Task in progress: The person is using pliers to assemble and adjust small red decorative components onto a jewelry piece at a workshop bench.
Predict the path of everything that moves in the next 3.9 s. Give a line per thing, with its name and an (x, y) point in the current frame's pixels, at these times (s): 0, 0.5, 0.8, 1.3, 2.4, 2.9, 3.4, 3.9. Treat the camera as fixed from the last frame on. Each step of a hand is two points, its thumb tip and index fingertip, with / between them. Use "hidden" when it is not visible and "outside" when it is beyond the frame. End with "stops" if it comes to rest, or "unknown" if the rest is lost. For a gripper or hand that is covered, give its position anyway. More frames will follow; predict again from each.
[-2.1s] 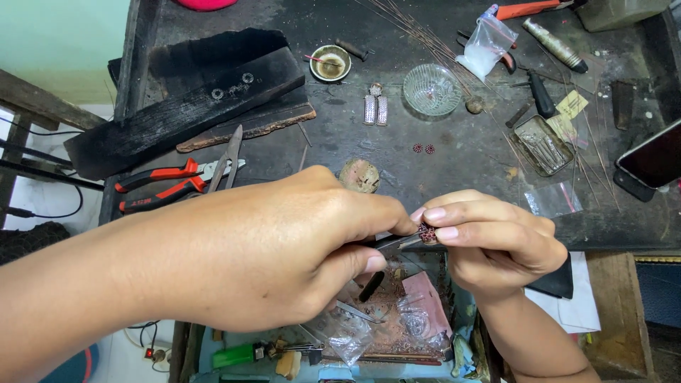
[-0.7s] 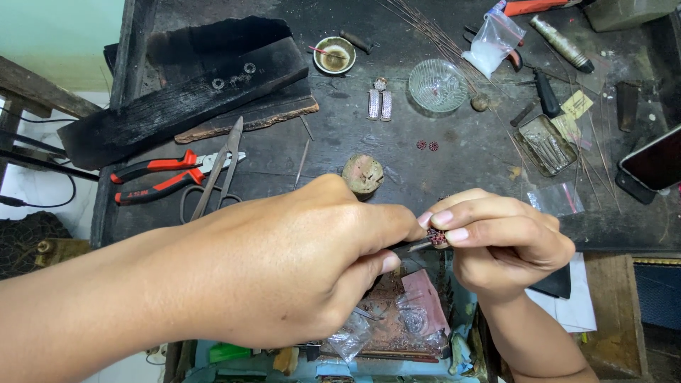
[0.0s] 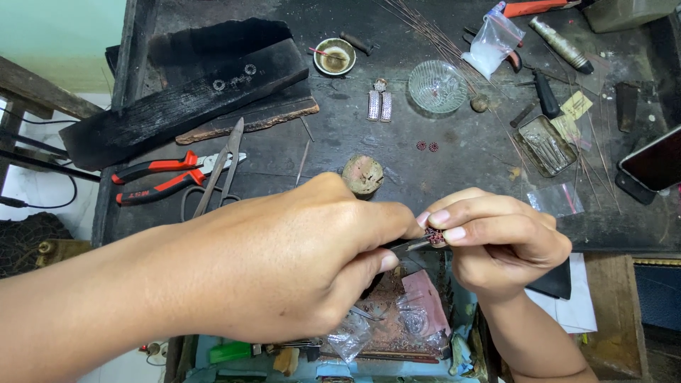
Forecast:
red-handled needle-nose pliers: (396, 248) (375, 237) (381, 241) (377, 247) (379, 251) (385, 259) stops
round red jeweled flower ornament: (434, 235) (453, 234) (450, 234) (434, 233) (418, 218) stops
left hand: (381, 260)/(363, 269) (407, 258)/(399, 219) (429, 247)/(420, 225) (420, 243)/(412, 226) (403, 231)/(398, 212) (407, 237)/(404, 218) (402, 234)/(399, 214) (403, 235)/(400, 213)
right hand: (443, 217)/(456, 234) (453, 229)/(476, 236) (453, 231)/(473, 237) (439, 235)/(455, 233) (432, 221)/(445, 210) (437, 231)/(449, 212) (434, 235)/(447, 211) (433, 235)/(452, 208)

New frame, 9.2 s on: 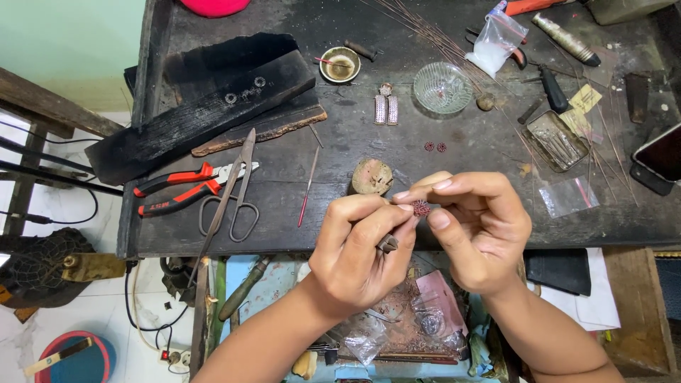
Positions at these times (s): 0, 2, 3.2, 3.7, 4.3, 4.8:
red-handled needle-nose pliers: (387, 243) (296, 204) stops
round red jeweled flower ornament: (420, 206) (421, 169) (426, 160) (430, 153) (459, 136) (454, 153)
left hand: (409, 223)/(401, 207) (626, 293)/(639, 288) unknown
right hand: (438, 215)/(444, 194) (425, 177)/(432, 156) (430, 167)/(438, 144) (433, 161)/(440, 134) (459, 142)/(455, 131) (455, 156)/(449, 149)

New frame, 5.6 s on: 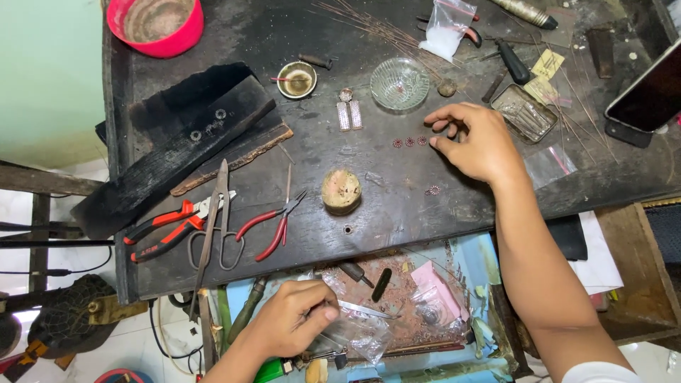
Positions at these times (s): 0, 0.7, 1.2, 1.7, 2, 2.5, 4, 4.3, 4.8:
left hand: (335, 307)/(335, 315) (325, 303)/(327, 315) (314, 295)/(320, 307) (317, 293)/(323, 304) (324, 296)/(324, 309) (329, 298)/(326, 313) (326, 294)/(329, 307) stops
right hand: (433, 140)/(426, 124) (437, 146)/(432, 132) (434, 146)/(430, 134) (429, 150)/(424, 133) (429, 145)/(425, 130) (526, 65)/(532, 65) (420, 201)/(411, 188) (423, 199)/(417, 190) (425, 190)/(419, 191)

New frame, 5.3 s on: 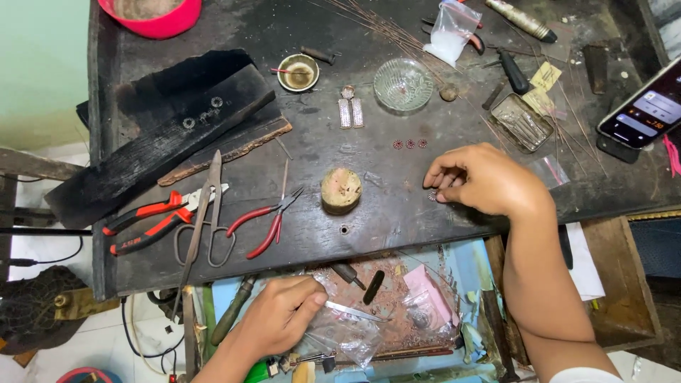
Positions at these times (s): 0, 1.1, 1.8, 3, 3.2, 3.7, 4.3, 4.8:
small reddish openwork ring component: (434, 196) (382, 186) (419, 150) (391, 194) (391, 194) (372, 179) (370, 178) (365, 182)
long metal hand file: (197, 232) (197, 232) (197, 232) (197, 232) (197, 232) (197, 232) (197, 232) (255, 247)
left hand: (322, 293)/(315, 307) (299, 281)/(300, 274) (282, 272)/(282, 263) (260, 265)/(261, 257) (246, 257)/(241, 246) (222, 238)/(208, 223) (192, 246)/(187, 244) (249, 263)/(263, 257)
right hand: (443, 197)/(428, 188) (385, 184)/(384, 180) (431, 165)/(423, 151) (423, 249)/(424, 239) (391, 239)/(390, 236) (376, 180)/(376, 175) (375, 181)/(374, 171) (370, 188)/(369, 179)

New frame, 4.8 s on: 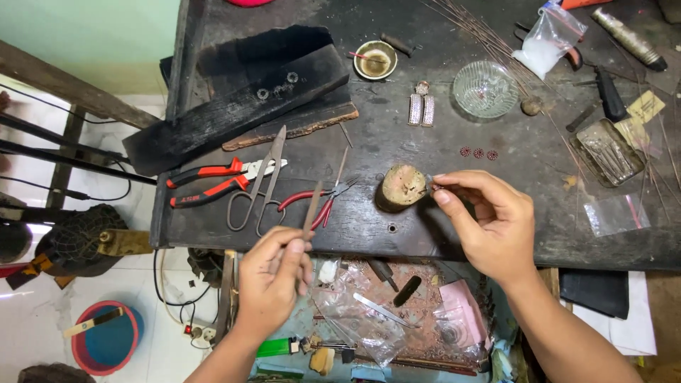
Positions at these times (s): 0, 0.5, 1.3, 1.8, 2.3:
small reddish openwork ring component: (432, 186) (429, 191) (432, 188) (451, 205) (451, 205)
long metal hand file: (306, 229) (328, 213) (290, 210) (282, 212) (284, 209)
left hand: (299, 244)/(312, 240) (316, 239)/(325, 242) (288, 230)/(284, 211) (280, 227)/(281, 208) (281, 228)/(282, 210)
right hand: (438, 194)/(439, 184) (430, 197)/(436, 187) (433, 201)/(442, 183) (474, 178)/(472, 168) (453, 214)/(450, 204)

